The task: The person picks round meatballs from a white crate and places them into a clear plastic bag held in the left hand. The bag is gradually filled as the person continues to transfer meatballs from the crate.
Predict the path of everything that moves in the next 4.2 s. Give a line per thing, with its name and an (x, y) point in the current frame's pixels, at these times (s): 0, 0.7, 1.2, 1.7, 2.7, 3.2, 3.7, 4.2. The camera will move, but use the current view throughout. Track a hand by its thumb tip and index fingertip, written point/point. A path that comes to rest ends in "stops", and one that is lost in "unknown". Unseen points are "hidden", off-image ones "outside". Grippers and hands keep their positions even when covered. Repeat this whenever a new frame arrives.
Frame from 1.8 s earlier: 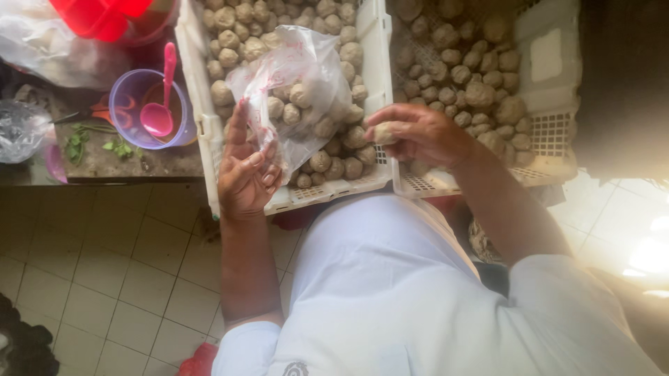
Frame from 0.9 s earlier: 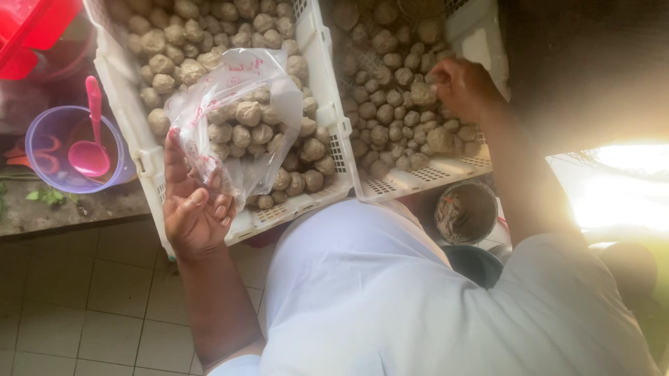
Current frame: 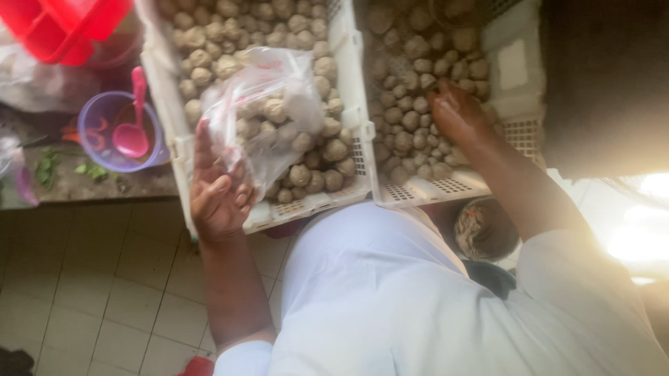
clear plastic bag with red print: (261, 113) (245, 123) (263, 109) (262, 110) (260, 110) (270, 109) stops
right hand: (428, 119)/(426, 103) (291, 112)/(287, 92) (418, 107)/(417, 92) (311, 143)/(289, 138) (458, 87)/(453, 70) (420, 99)/(418, 90) (358, 74)/(353, 68) (392, 119)/(387, 102)

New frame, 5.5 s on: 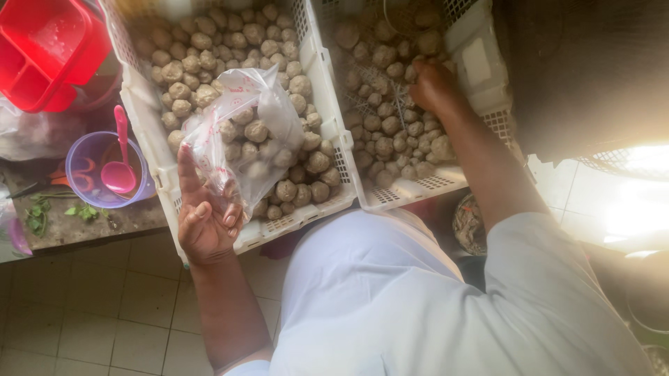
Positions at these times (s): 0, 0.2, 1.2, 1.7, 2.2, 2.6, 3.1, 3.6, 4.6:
clear plastic bag with red print: (240, 134) (245, 132) (245, 142) (243, 134) (234, 144) (241, 132) (248, 136) (230, 148) (222, 146)
left hand: (204, 208)/(182, 145) (206, 206)/(184, 144) (201, 214)/(180, 147) (209, 211)/(190, 153) (206, 215)/(165, 170) (211, 223)/(171, 185) (205, 228)/(186, 187) (197, 230)/(173, 188) (191, 223)/(166, 184)
right hand: (413, 86)/(415, 60) (403, 89)/(404, 73) (296, 126)/(294, 103) (398, 89)/(396, 75) (359, 88)/(349, 94) (261, 184)/(246, 173) (405, 67)/(406, 45) (329, 103)/(317, 101) (353, 55)/(348, 42)

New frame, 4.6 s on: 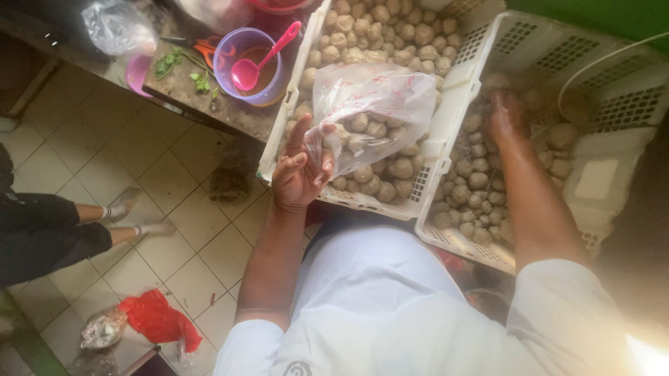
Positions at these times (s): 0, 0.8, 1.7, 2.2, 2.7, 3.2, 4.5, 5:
clear plastic bag with red print: (371, 113) (380, 107) (379, 112) (366, 110) (362, 102) (372, 103) (381, 110) (372, 104)
round meatball: hidden hidden (517, 148) (366, 139) hidden hidden hidden hidden
round meatball: hidden hidden hidden hidden hidden hidden (480, 162) (400, 152)
left hand: (302, 157)/(306, 113) (308, 161)/(312, 122) (310, 163)/(314, 120) (313, 160)/(316, 118) (323, 160)/(326, 120) (319, 163)/(321, 123) (308, 164)/(312, 124) (306, 162)/(311, 119)
right hand: (488, 105)/(491, 93) (415, 150)/(414, 140) (516, 148)/(511, 140) (365, 150)/(356, 130) (378, 140)/(378, 119) (360, 121)/(362, 115) (490, 151)/(474, 150) (427, 133)/(394, 127)

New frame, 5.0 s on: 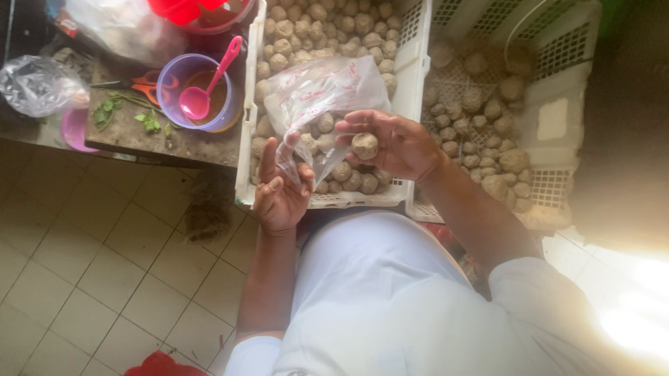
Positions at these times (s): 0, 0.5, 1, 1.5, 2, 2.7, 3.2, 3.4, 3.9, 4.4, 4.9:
clear plastic bag with red print: (324, 108) (334, 108) (332, 109) (329, 106) (334, 109) (332, 108) (342, 102) (346, 102) (346, 99) (343, 99) (334, 103)
left hand: (278, 182)/(270, 139) (276, 189)/(268, 149) (272, 190)/(262, 152) (270, 188)/(261, 149) (283, 185)/(275, 147) (293, 187)/(286, 145) (292, 190)/(286, 148) (291, 189)/(285, 149) (288, 187)/(282, 148) (292, 185)/(285, 143) (287, 183)/(281, 142)
right hand: (384, 120)/(352, 123) (500, 115)/(510, 100) (496, 119)/(510, 99) (477, 138)/(466, 124) (451, 129)/(453, 120) (365, 124)/(360, 115) (517, 150)/(513, 136) (516, 140)/(513, 127) (488, 154)/(485, 143) (492, 117)/(479, 114) (346, 132)/(337, 113)

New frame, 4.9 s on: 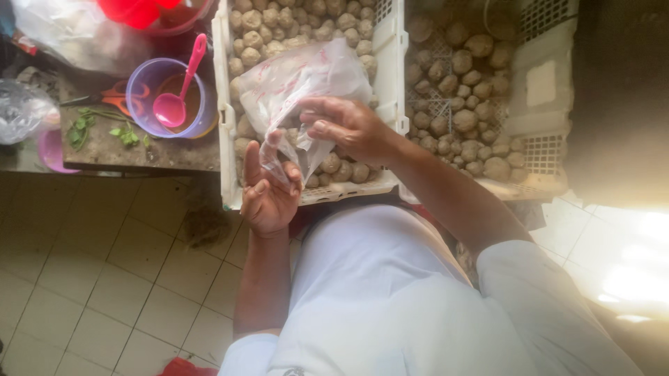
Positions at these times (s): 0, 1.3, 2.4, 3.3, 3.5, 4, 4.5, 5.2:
clear plastic bag with red print: (301, 96) (315, 93) (312, 93) (306, 96) (305, 96) stops
left hand: (262, 183)/(250, 142) (257, 192)/(244, 154) (258, 192)/(246, 153) (253, 192)/(241, 153) (250, 194)/(235, 153) (252, 191)/(237, 149) (251, 192)/(237, 149) (246, 192)/(234, 155)
right hand: (318, 124)/(307, 106) (485, 113)/(486, 90) (489, 89)/(486, 71) (457, 103)/(464, 89) (447, 98)/(454, 91) (449, 93)/(439, 72) (308, 137)/(298, 120) (446, 81)/(445, 61)

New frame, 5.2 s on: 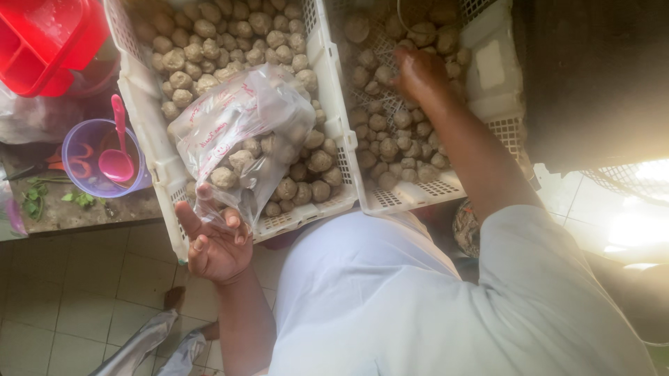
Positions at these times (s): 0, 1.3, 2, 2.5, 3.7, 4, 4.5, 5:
round meatball: hidden hidden hidden hidden (441, 128) (376, 152) hidden hidden
right hand: (400, 79)/(396, 58) (426, 86)/(431, 69) (388, 188)/(384, 164) (423, 119)/(417, 111) (439, 109)/(425, 123) (386, 138)/(360, 142) (358, 116)/(353, 99) (432, 119)/(431, 101)

